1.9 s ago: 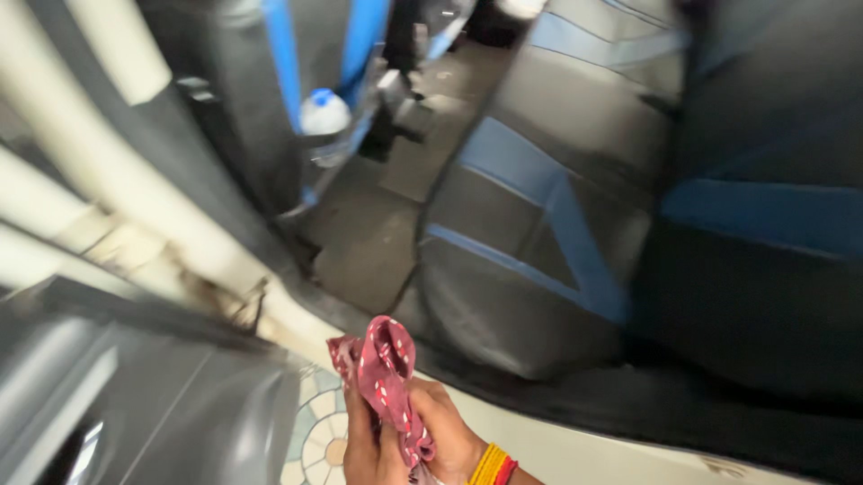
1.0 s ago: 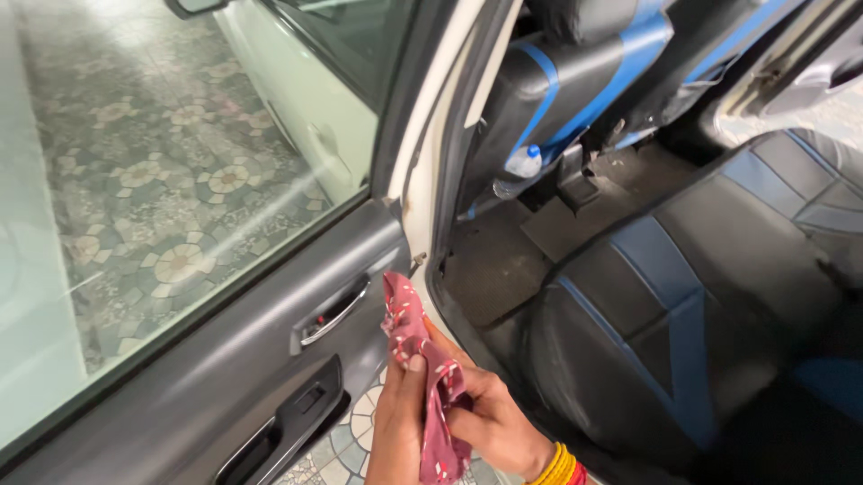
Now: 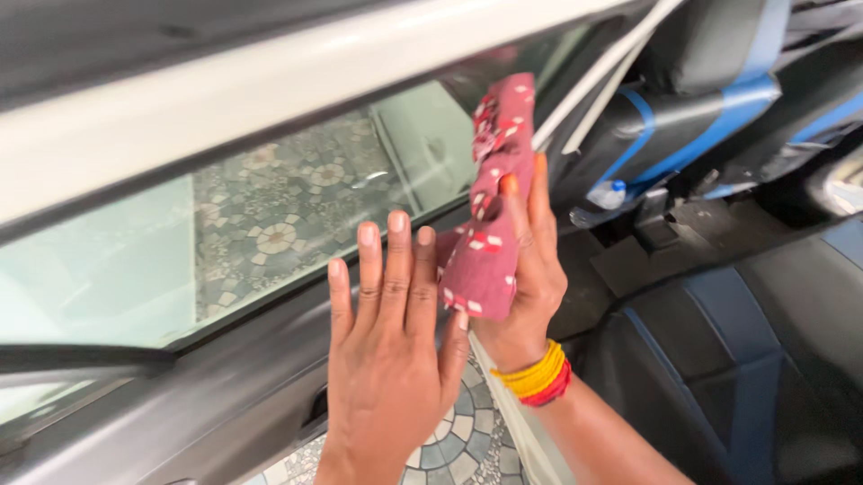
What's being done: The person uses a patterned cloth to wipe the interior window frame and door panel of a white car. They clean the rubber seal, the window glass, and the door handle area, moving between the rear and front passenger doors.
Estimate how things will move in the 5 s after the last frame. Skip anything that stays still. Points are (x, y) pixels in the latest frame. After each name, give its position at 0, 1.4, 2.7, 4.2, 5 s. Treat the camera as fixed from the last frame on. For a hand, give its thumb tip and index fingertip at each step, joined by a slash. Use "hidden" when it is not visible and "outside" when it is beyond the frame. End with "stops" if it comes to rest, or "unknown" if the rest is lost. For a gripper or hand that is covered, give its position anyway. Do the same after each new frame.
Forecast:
maroon patterned cloth: (491, 202) (182, 243) (211, 208) (187, 271) (241, 298)
left hand: (462, 312)/(417, 232) (158, 367)/(53, 294) (189, 355)/(46, 297) (106, 349)/(7, 269) (181, 348)/(95, 290)
right hand: (461, 241)/(510, 174) (123, 307)/(109, 256) (140, 271)/(152, 187) (135, 339)/(94, 290) (209, 345)/(183, 318)

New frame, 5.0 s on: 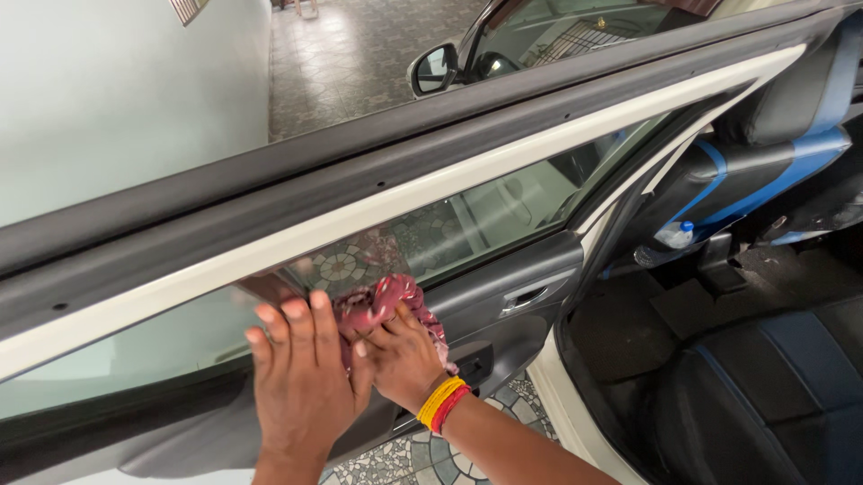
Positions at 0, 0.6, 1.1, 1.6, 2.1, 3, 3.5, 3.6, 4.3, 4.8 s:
maroon patterned cloth: (384, 313) (373, 307) (390, 339) (446, 331) (478, 330) (584, 306) (568, 332) (579, 325) (587, 314) (566, 323)
left hand: (357, 345)/(311, 295) (363, 382)/(309, 330) (387, 404)/(345, 350) (427, 400)/(403, 343) (436, 401)/(394, 343) (432, 417)/(409, 375) (549, 384)/(532, 344) (551, 385)/(536, 342) (552, 384)/(537, 337) (566, 380)/(545, 323)
right hand: (359, 350)/(343, 326) (358, 379)/(334, 331) (386, 397)/(370, 369) (449, 374)/(443, 351) (469, 369)/(451, 329) (573, 319)/(568, 293) (571, 362)/(556, 330) (585, 354)/(571, 322) (591, 329)/(585, 299) (580, 319)/(568, 303)

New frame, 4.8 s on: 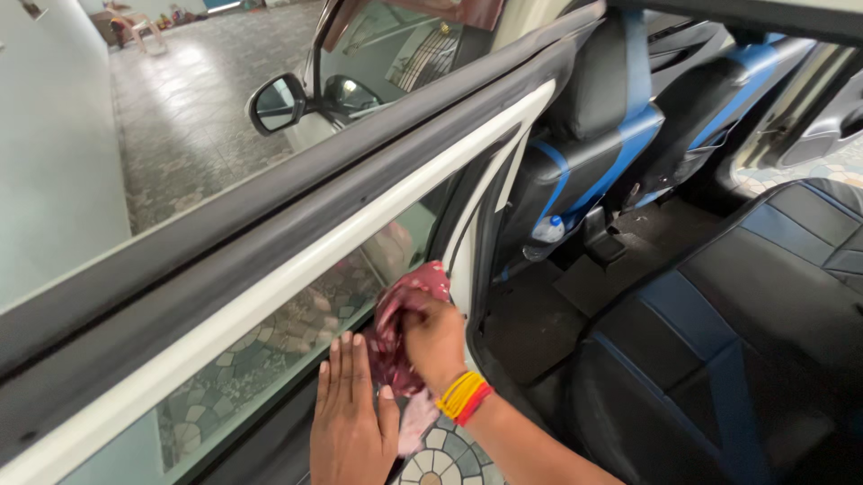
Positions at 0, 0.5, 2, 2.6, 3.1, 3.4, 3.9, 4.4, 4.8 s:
maroon patterned cloth: (402, 323) (457, 229) (268, 349) (99, 473) (385, 234) (349, 275) (166, 410) (363, 277) (373, 284)
left hand: (385, 386)/(353, 337) (422, 361)/(405, 302) outside/(69, 465) (177, 433)/(44, 480) (165, 462)/(48, 458) (163, 463)/(60, 457) (149, 484)/(71, 449) (248, 454)/(195, 412) (247, 459)/(199, 416)
right hand: (413, 316)/(401, 304) (420, 227)/(466, 177) (195, 402)/(252, 318) outside (354, 237)/(377, 224) (344, 275)/(346, 269) (165, 445)/(150, 413) (336, 290)/(338, 274) (358, 297)/(369, 298)

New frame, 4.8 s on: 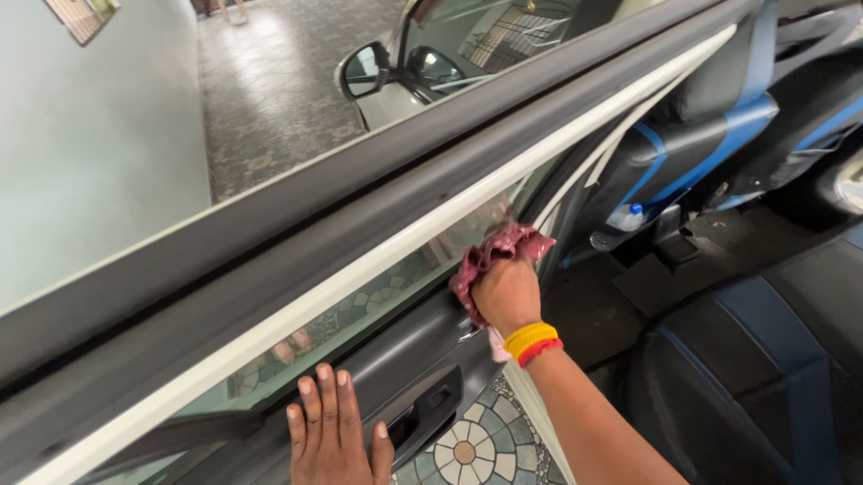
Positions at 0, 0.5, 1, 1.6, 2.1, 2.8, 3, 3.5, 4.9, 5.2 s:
maroon patterned cloth: (494, 263) (367, 326) (268, 411) outside (67, 463) outside outside (171, 344) (171, 439) (202, 442)
left hand: (377, 428)/(336, 378) (307, 444)/(245, 410) outside/(146, 464) outside outside outside outside outside outside outside/(75, 481)
right hand: (477, 274)/(487, 276) (364, 357)/(372, 314) (266, 459)/(254, 410) outside outside outside outside (170, 370)/(145, 308) (179, 465)/(155, 432) (207, 473)/(189, 435)

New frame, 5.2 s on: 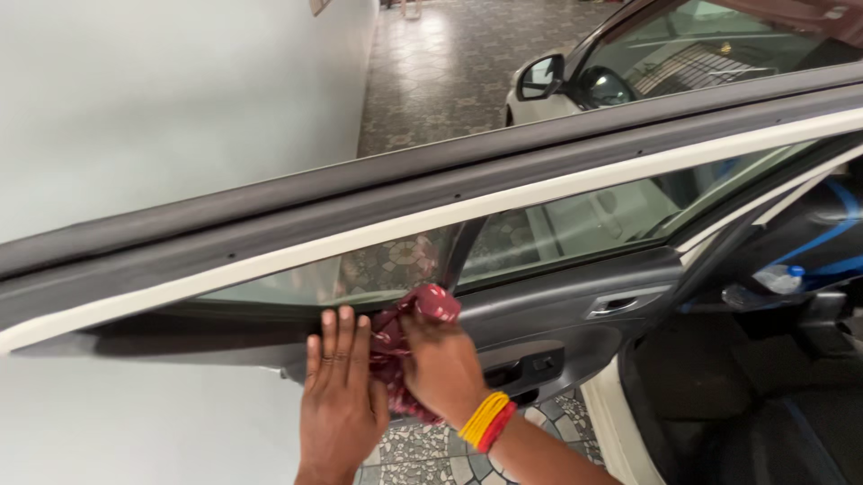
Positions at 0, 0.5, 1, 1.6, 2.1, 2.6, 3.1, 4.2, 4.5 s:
maroon patterned cloth: (409, 337) (428, 334) (465, 344) (537, 339) (608, 371) (620, 378) (650, 363) (682, 359) (681, 357)
left hand: (365, 374)/(356, 320) (399, 380)/(396, 328) (441, 382)/(415, 330) (473, 402)/(446, 354) (519, 434)/(515, 382) (534, 433)/(530, 383) (567, 417)/(569, 368) (608, 417)/(605, 361) (614, 410)/(609, 357)
right hand: (407, 360)/(401, 328) (418, 353)/(405, 311) (482, 364)/(458, 331) (520, 374)/(525, 327) (578, 403)/(590, 361) (607, 410)/(612, 370) (646, 390)/(646, 351) (684, 379)/(683, 351) (675, 376)/(676, 343)

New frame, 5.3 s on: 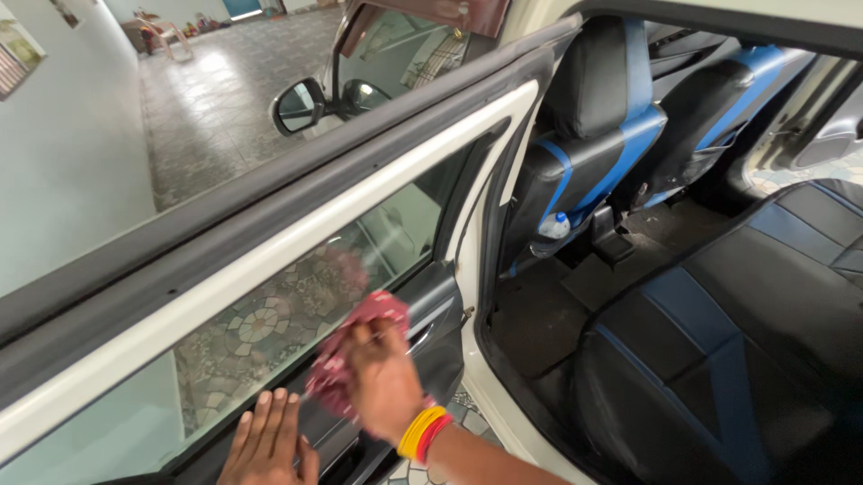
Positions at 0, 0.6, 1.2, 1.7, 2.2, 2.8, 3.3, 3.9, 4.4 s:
maroon patterned cloth: (353, 350) (428, 298) (345, 330) (276, 361) (209, 409) (210, 423) (159, 440) (161, 466) outside
left hand: (298, 435)/(288, 397) (283, 423)/(283, 395) (274, 452)/(258, 403) (218, 478)/(183, 431) outside/(158, 463) outside/(146, 463) outside/(143, 469) outside/(135, 473) outside
right hand: (345, 378)/(344, 350) (430, 298)/(421, 281) (343, 348)/(333, 316) (280, 387)/(264, 348) (213, 449)/(196, 392) (207, 437)/(214, 409) (142, 483)/(142, 454) outside/(119, 474) outside

